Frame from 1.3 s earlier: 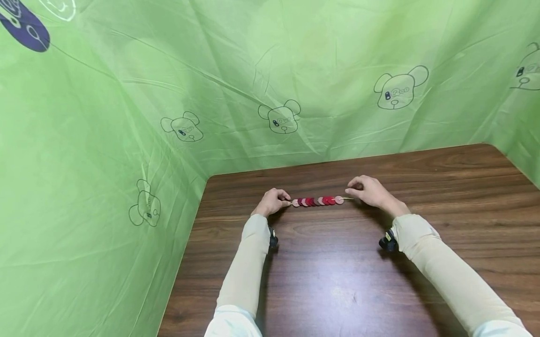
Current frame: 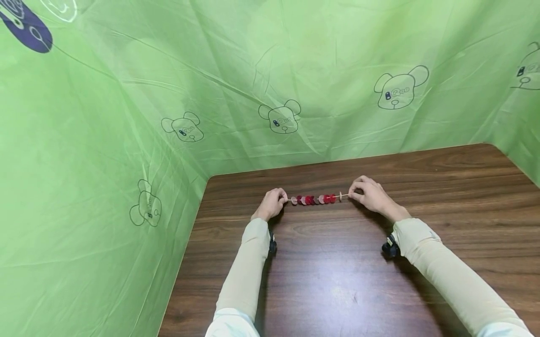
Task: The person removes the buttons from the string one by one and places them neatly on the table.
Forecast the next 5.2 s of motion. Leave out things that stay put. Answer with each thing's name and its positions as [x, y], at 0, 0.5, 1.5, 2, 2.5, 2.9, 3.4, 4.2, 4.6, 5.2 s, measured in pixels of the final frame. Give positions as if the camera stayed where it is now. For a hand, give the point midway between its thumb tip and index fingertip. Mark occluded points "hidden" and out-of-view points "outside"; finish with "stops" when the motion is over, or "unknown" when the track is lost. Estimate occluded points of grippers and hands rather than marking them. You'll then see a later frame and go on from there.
left hand: [284, 201] [285, 195] [288, 199] [291, 202] [292, 200] [293, 197] [293, 196] [294, 195] [292, 193] [289, 193]

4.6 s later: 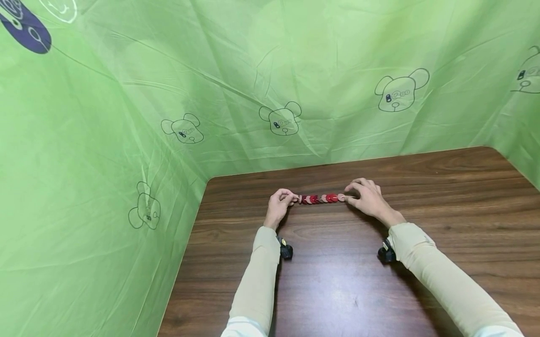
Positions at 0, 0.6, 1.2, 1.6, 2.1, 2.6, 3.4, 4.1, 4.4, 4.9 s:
pink button: [341, 198] [339, 197] [339, 197] [341, 197] [345, 196] [348, 196] [353, 195] [358, 193] [352, 195] [337, 200]
right hand: [346, 195] [343, 197] [339, 198] [341, 198] [346, 198] [348, 197] [355, 196] [360, 194] [353, 195] [337, 202]

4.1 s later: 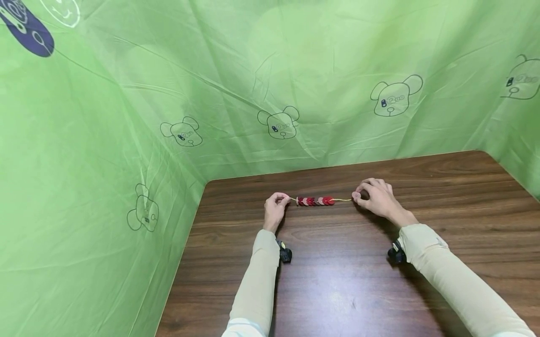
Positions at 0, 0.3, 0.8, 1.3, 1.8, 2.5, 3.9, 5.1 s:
pink button: [355, 196] [349, 197] [334, 202] [321, 210] [314, 214] [308, 216] stops
right hand: [357, 196] [350, 197] [334, 204] [320, 211] [313, 214] [307, 217] [330, 202] [329, 199]

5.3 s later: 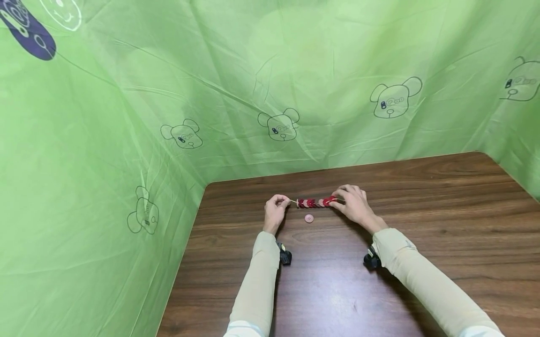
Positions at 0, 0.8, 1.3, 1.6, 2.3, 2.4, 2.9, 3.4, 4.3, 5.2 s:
red button: [333, 198] [341, 197] [347, 197] [350, 197] [354, 196] [351, 196] [338, 202] [327, 206] [310, 223] [309, 230]
right hand: [331, 201] [340, 200] [346, 199] [349, 200] [352, 198] [351, 198] [336, 204] [326, 209] [308, 226] [307, 232]

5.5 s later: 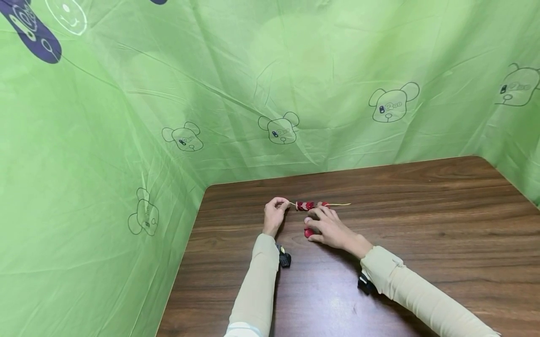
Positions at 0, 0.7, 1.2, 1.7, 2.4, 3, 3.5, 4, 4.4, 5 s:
red button: [325, 204] [325, 205] [325, 206] [326, 205] [328, 203] [334, 203] [339, 202] [344, 200] [347, 200] [349, 199]
right hand: [306, 235] [314, 216] [321, 209] [324, 207] [326, 206] [333, 205] [338, 204] [343, 203] [346, 203] [349, 202]

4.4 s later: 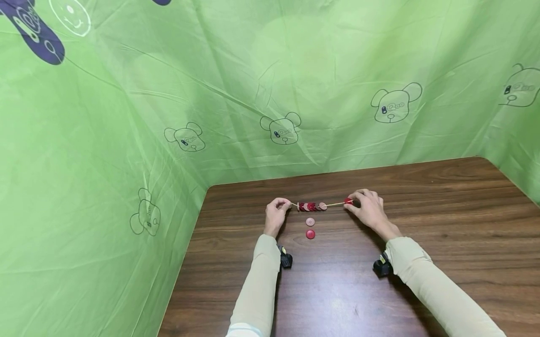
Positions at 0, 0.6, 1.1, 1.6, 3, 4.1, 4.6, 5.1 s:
red button: [348, 201] [351, 200] [355, 200] [351, 199] [325, 215] [319, 219] stops
right hand: [348, 204] [351, 203] [354, 202] [351, 201] [323, 217] [319, 223] [318, 222] [322, 212]

